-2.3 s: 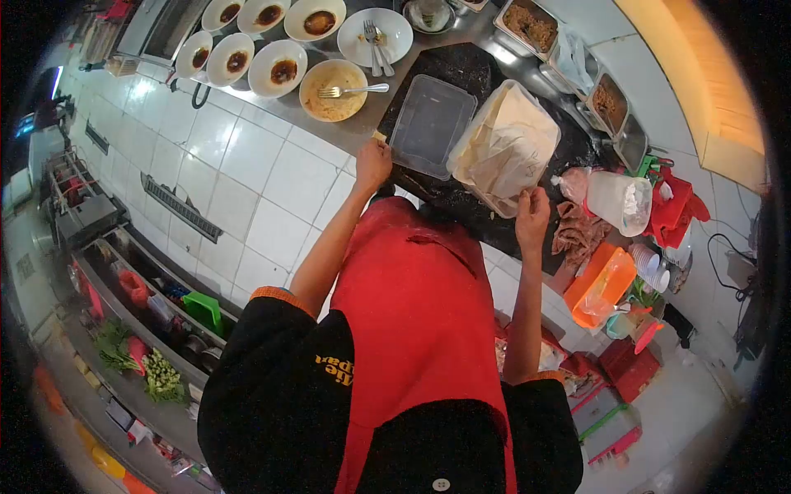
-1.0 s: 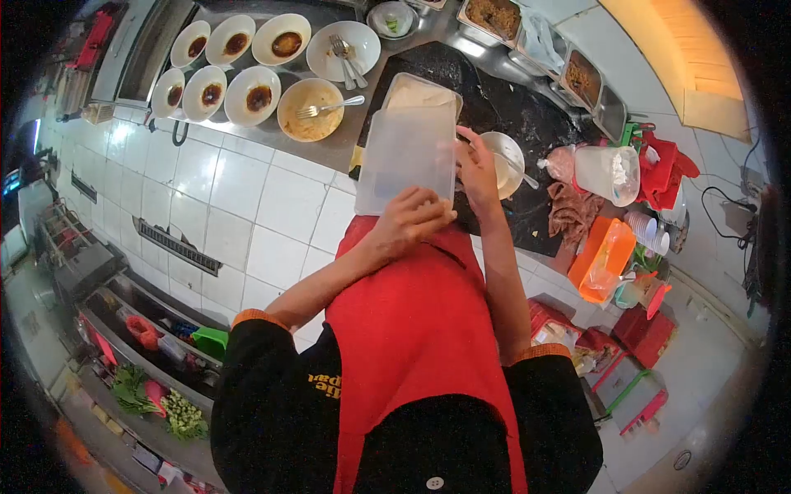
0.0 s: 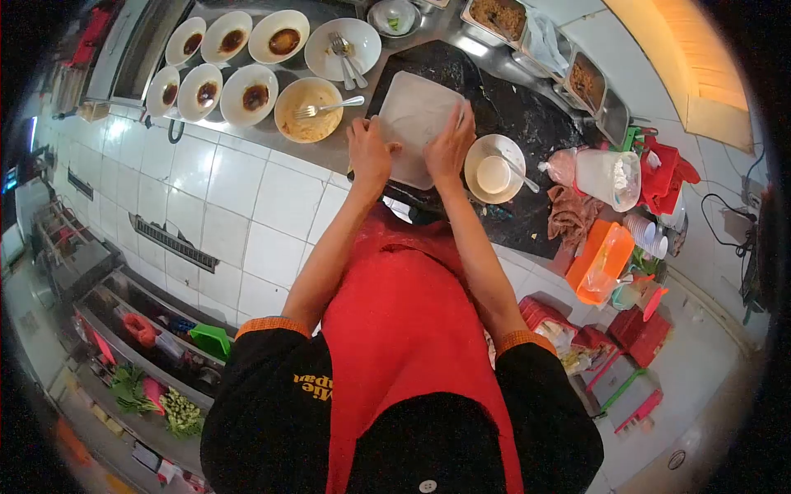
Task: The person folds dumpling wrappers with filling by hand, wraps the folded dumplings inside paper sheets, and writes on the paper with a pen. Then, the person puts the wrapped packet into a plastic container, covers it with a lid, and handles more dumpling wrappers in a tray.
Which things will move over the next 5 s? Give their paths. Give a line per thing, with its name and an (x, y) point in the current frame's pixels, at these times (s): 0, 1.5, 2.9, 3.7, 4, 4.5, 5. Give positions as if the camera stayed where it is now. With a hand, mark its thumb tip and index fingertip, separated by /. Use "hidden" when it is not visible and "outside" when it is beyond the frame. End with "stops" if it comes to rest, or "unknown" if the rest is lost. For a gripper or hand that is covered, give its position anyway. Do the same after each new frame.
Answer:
clear plastic container with paper packets: (418, 131) (418, 131) (495, 289) (494, 238) hidden hidden hidden
translucent plastic lid: (418, 127) (419, 129) (488, 275) (493, 233) hidden hidden hidden
clear plastic container of yellow wrappers: hidden hidden hidden hidden hidden (380, 202) (372, 235)
translucent plastic lid: hidden hidden hidden hidden hidden (382, 201) (376, 232)
left hand: (394, 144)/(377, 121) (396, 146)/(376, 118) (415, 321)/(410, 314) (391, 193)/(388, 188) (385, 171)/(391, 173) (369, 201)/(376, 203) (340, 256)/(346, 253)
right hand: (446, 124)/(459, 101) (436, 173)/(441, 167) (491, 311)/(504, 303) (524, 245)/(521, 237) (486, 276)/(481, 265) (415, 244)/(412, 242) (394, 250)/(403, 247)

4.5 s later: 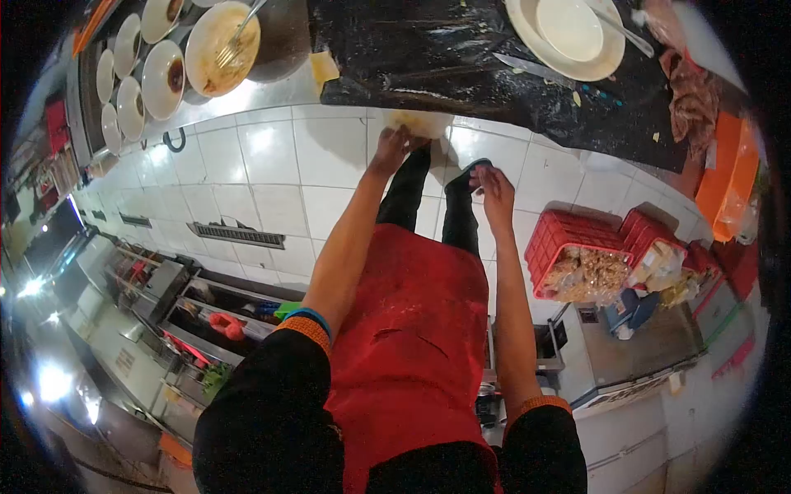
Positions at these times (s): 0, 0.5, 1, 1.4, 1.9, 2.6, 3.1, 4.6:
clear plastic container of yellow wrappers: (417, 122) (416, 171) (372, 230) (310, 250) (349, 67) (294, 127) (307, 89) outside
translucent plastic lid: (417, 120) (418, 166) (493, 245) (423, 44) outside outside outside hidden
left hand: (399, 126)/(412, 124) (378, 213)/(387, 204) (357, 283)/(371, 268) (310, 309)/(326, 287) (306, 170)/(335, 162) (278, 217)/(303, 205) (283, 187)/(311, 175) outside
right hand: (482, 171)/(477, 168) (453, 186)/(465, 178) (544, 238)/(552, 229) (492, 20)/(500, 8) (522, 1)/outside (440, 82)/(435, 59) (425, 52)/(407, 48) (677, 97)/(676, 91)

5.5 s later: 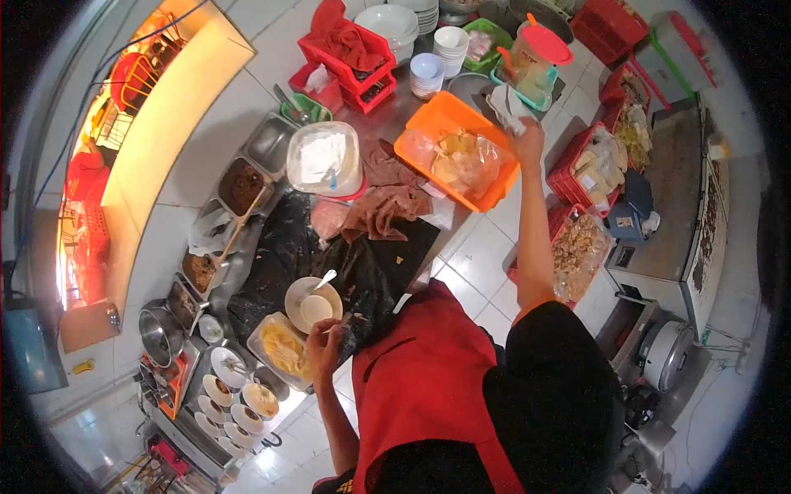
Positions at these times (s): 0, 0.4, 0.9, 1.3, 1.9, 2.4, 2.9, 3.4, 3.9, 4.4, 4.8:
white paper sheet: (508, 107) (406, 161) (261, 259) (250, 279) stops
bunch of yellow dumpling wrappers: hidden hidden hidden hidden hidden hidden (263, 358) (259, 353) (227, 324) stops
left hand: (335, 326)/(336, 322) (341, 329)/(340, 325) (343, 357)/(342, 352) (308, 385)/(307, 381) (297, 385)/(282, 377) (299, 382)/(285, 376) stops
right hand: (512, 123)/(521, 117) (509, 112)/(504, 107) (262, 304)/(252, 301) (271, 303)/(269, 300) (296, 352)/(267, 359) (289, 352)/(274, 373) (286, 350)/(275, 363) (269, 338)/(265, 344) (224, 295)/(217, 284) (299, 367)/(278, 367) (302, 362)/(289, 365)

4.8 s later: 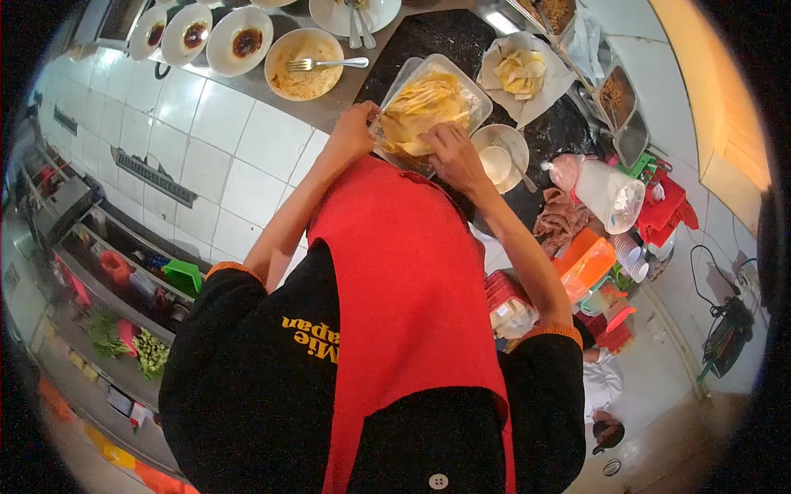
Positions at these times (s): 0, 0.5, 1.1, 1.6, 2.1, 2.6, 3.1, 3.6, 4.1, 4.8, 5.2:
bunch of yellow dumpling wrappers: (420, 136) (480, 106) (524, 80) (524, 80) (524, 80) (524, 80) (524, 80) (524, 80) (524, 80) hidden hidden
thin yellow dumpling wrapper: hidden hidden (396, 131) (401, 135) (430, 137) (415, 130) (430, 126) (460, 123) (516, 104) (515, 79) (515, 79)
left hand: (369, 133)/(376, 113) (371, 132)/(377, 111) (373, 134)/(375, 115) (373, 130)/(376, 110) (416, 126)/(420, 111) (404, 104)/(423, 117) (425, 125)/(425, 118) (380, 93)/(382, 90) (382, 116)/(382, 111) (365, 122)/(365, 116) (362, 123)/(361, 117)
right hand: (433, 158)/(423, 137) (490, 124)/(496, 90) (405, 153)/(405, 139) (415, 145)/(418, 132) (444, 129)/(454, 118) (427, 162)/(428, 155) (445, 147)/(456, 135) (490, 121)/(500, 110) (540, 106)/(544, 95) (428, 114)/(425, 81) (433, 117)/(416, 88)

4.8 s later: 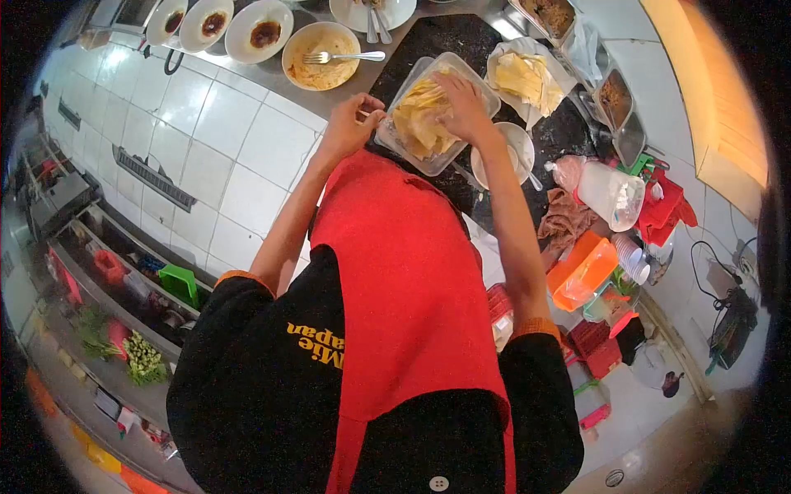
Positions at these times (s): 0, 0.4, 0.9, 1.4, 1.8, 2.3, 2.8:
bunch of yellow dumpling wrappers: (430, 94) (428, 94) (429, 103) (528, 77) (532, 69) stops
right hand: (439, 109)/(438, 76) (445, 112)/(430, 82) (436, 124)/(430, 89) (535, 95)/(537, 59) (476, 98)/(476, 81) (431, 123)/(428, 97) (438, 130)/(440, 101)

